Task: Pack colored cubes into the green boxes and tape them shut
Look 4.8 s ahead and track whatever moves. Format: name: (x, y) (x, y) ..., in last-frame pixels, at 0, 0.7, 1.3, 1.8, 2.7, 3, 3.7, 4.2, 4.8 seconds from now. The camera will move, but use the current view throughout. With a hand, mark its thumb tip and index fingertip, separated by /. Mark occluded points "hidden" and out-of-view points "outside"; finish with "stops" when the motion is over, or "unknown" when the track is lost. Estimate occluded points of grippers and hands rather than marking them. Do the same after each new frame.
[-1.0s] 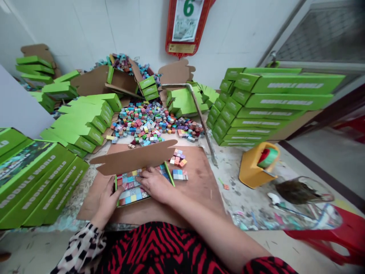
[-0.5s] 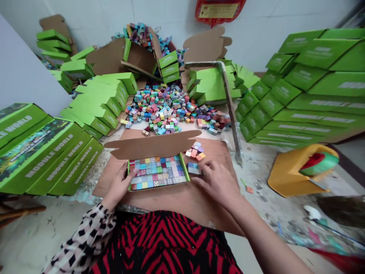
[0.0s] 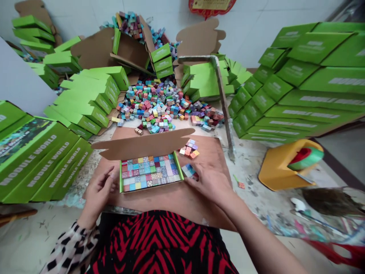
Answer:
block of blue and grey cubes: (189, 171) (187, 166) (163, 167) hidden hidden hidden hidden hidden hidden
cluster of pink, purple and white cubes: (189, 148) (189, 148) (189, 148) (188, 147) (206, 184) (204, 183) (204, 182) stops
orange and yellow cube pair: (194, 155) (194, 155) (194, 155) (195, 153) (215, 196) (215, 196) (215, 196) (216, 198) (232, 184)
left hand: (115, 174)/(112, 167) (147, 174)/(154, 166) (148, 174)/(153, 167) (151, 171)/(156, 164) (193, 201)/(201, 189) (194, 202)/(201, 185) (198, 203)/(203, 186) (201, 205)/(209, 189) (202, 205)/(210, 189)
right hand: (188, 176)/(189, 167) (187, 175)/(181, 158) (162, 167)/(159, 166) (188, 152)/(189, 138) (221, 175)/(213, 167) (211, 183)/(199, 174) (214, 186)/(206, 178) (224, 202)/(213, 196) (230, 188)/(228, 184)

